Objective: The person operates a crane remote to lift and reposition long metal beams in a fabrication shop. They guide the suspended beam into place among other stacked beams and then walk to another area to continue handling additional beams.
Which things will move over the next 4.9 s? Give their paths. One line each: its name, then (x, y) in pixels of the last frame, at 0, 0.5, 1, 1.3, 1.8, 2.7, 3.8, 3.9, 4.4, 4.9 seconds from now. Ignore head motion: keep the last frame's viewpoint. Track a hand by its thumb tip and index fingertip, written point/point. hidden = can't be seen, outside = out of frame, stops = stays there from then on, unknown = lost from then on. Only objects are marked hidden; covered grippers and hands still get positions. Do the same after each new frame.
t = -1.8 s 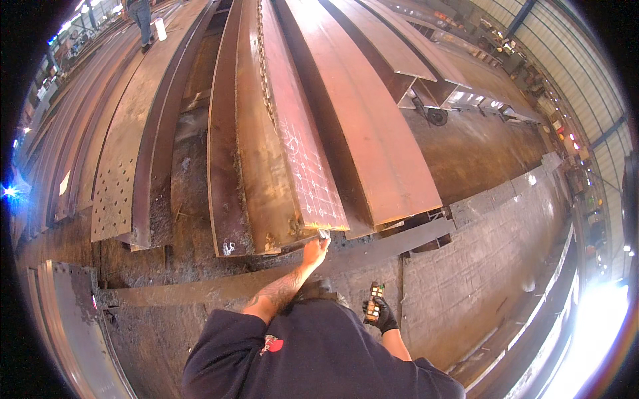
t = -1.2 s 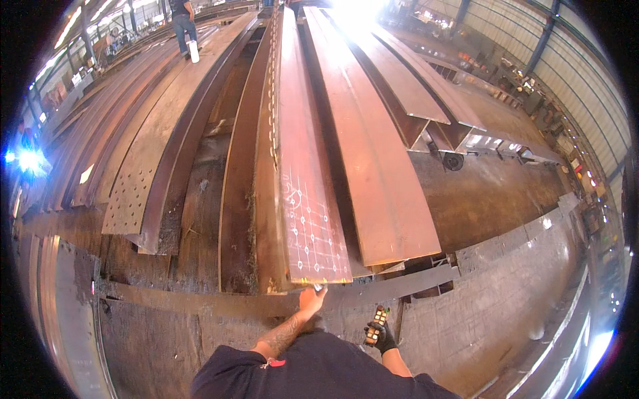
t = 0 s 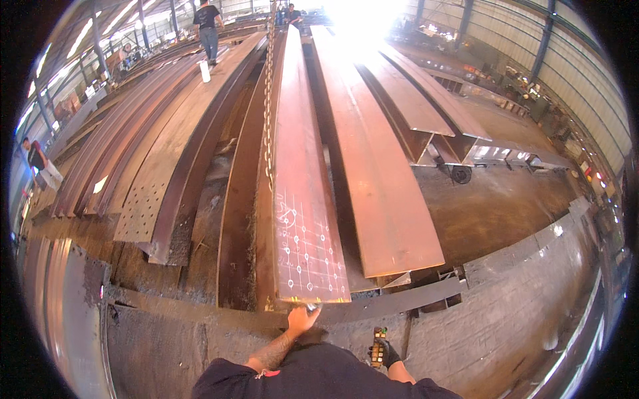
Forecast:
yellow crane remote control: (377, 347) (384, 345) (400, 335) (404, 327) (399, 333) (383, 342) (378, 362) (377, 370) (371, 388) outside
steel I-beam with chalk grid markings: (294, 170) (297, 167) (301, 173) (302, 182) (290, 192) (298, 213) stops
metal lifting hook on chain: (312, 306) (304, 306) (300, 302) (300, 303) (302, 302) (323, 291) (323, 291) (323, 291) (323, 291) (327, 288)
left hand: (320, 311)/(308, 311) (314, 309)/(301, 310) (310, 306)/(299, 306) (312, 305)/(304, 307) (311, 305)/(299, 304) (304, 325)/(297, 326) (308, 309)/(301, 311) (312, 305)/(309, 305) (320, 296)/(318, 296) (325, 293)/(318, 297)
right hand: (378, 340)/(375, 342) (384, 337)/(380, 341) (397, 325)/(395, 329) (402, 316)/(398, 319) (396, 324)/(395, 328) (378, 341)/(382, 340) (371, 358)/(378, 358) (371, 364)/(379, 365) (368, 380)/(375, 383) (367, 397)/outside

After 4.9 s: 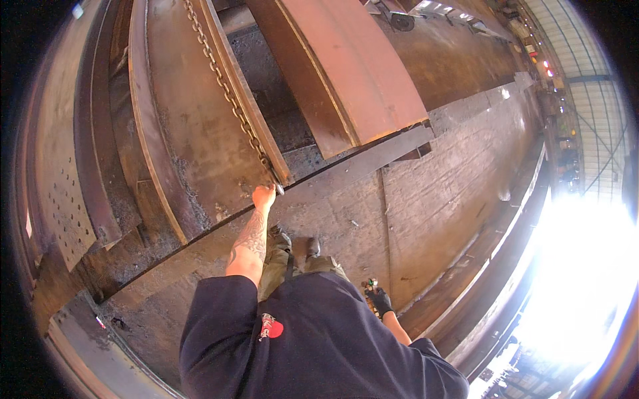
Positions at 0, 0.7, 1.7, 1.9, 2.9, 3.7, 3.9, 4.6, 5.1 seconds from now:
yellow crane remote control: (371, 295) (374, 293) (380, 298) (372, 303) (394, 315) (361, 301) (356, 311) (348, 326) (341, 339)
metal lifting hook on chain: (277, 186) (276, 186) (270, 182) (274, 179) (275, 209) (185, 333) (173, 322) (157, 242) (164, 219)
left hand: (275, 184)/(268, 192) (276, 183)/(271, 187) (279, 183)/(269, 185) (278, 180)/(270, 184) (274, 197)/(266, 196) (179, 296)/(183, 289) (174, 292)/(179, 287) (169, 224)/(161, 219) (173, 212)/(166, 210)
right hand: (366, 290)/(372, 290) (369, 288)/(376, 289) (375, 294)/(380, 295) (368, 299)/(374, 300) (390, 314)/(395, 309) (352, 297)/(357, 290) (349, 307)/(355, 300) (337, 322)/(347, 313) (333, 337)/(344, 329)

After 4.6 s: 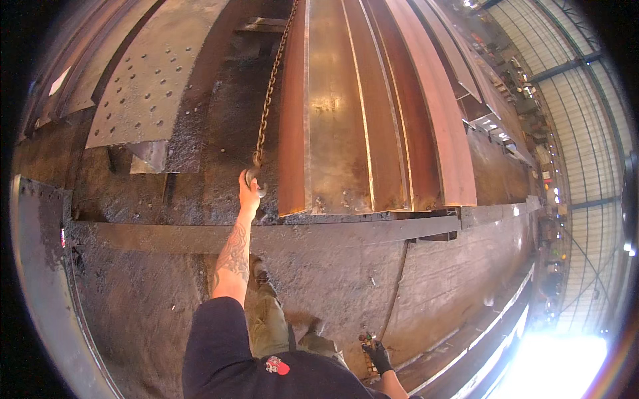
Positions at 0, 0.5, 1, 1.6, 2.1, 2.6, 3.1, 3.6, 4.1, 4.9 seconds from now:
yellow crane remote control: (369, 354) (358, 367) (353, 353) (360, 335) (381, 324) (382, 333) (388, 331) (410, 307) (409, 287) (472, 196)
metal lifting hook on chain: (255, 180) (255, 171) (255, 173) (262, 206) (282, 236) (310, 228) (302, 224) stops
left hand: (254, 179)/(246, 170) (250, 174)/(240, 169) (250, 176)/(243, 172) (261, 211)/(254, 206) (277, 235)/(271, 232) (294, 228)/(302, 225) (319, 263)/(323, 268) (377, 298)/(368, 298) (415, 279)/(405, 266) (388, 299)/(385, 309)
right hand: (363, 347)/(370, 343) (352, 362)/(361, 358) (350, 353)/(357, 349) (356, 337)/(362, 330) (377, 325)/(382, 317) (380, 333)/(384, 326) (382, 327)/(384, 321) (414, 299)/(411, 296) (414, 275)/(414, 267) (468, 199)/(472, 189)

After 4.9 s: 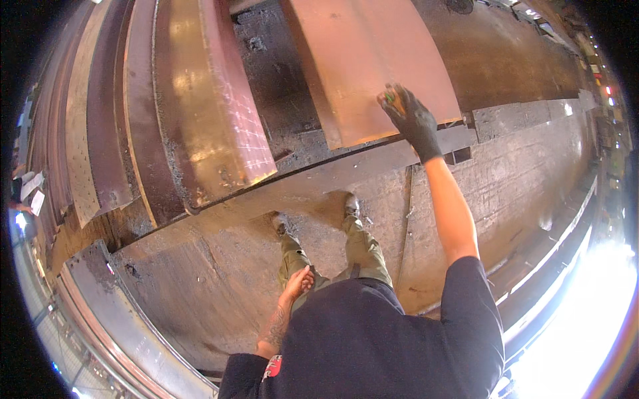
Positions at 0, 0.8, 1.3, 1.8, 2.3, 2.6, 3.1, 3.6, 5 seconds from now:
yellow crane remote control: (393, 103) (382, 87) (389, 87) (324, 241) (280, 324) (277, 332) (296, 323) (291, 323) (277, 319)
left hand: (306, 266)/(311, 275) (320, 262)/(314, 268) (316, 277)/(309, 281) (322, 282)/(316, 269) (285, 332)/(287, 312) (278, 335)/(272, 321) (285, 319)/(287, 309) (277, 320)/(281, 310) (263, 318)/(268, 311)
right hand: (385, 111)/(390, 91) (379, 93)/(390, 84) (383, 90)/(388, 76) (327, 247)/(329, 230) (289, 330)/(279, 316) (289, 340)/(262, 322) (312, 339)/(289, 314) (308, 335)/(291, 315) (282, 325)/(273, 313)

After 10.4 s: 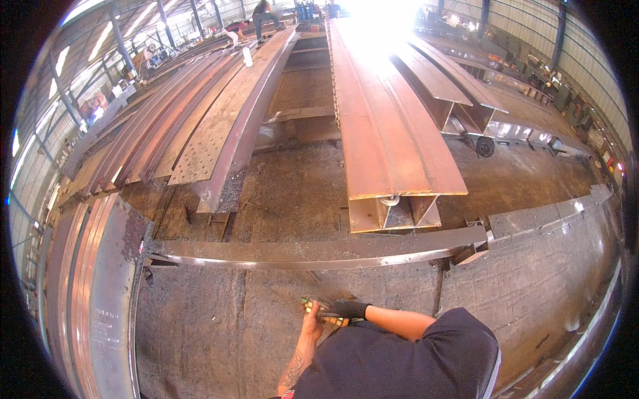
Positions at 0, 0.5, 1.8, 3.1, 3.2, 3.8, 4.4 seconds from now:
yellow crane remote control: (326, 313) (365, 278) (443, 286) (445, 276) (444, 278) (446, 271) (447, 274)
steel I-beam with chalk grid markings: (375, 120) (375, 120) (407, 94) (409, 89) (408, 90) (412, 88) (411, 106)
metal lifting hook on chain: (390, 200) (390, 200) (391, 197) (397, 193) stops
left hand: (314, 303)/(321, 303) (337, 290)/(343, 293) (370, 219)/(365, 216) (385, 221)/(383, 219) (385, 221)/(382, 220) (384, 212)/(383, 212) (383, 216)/(378, 213)
right hand: (323, 311)/(317, 302) (365, 276)/(359, 276) (441, 283)/(440, 281) (443, 271)/(441, 274) (443, 274)/(441, 276) (445, 265)/(443, 266) (444, 270)/(446, 271)

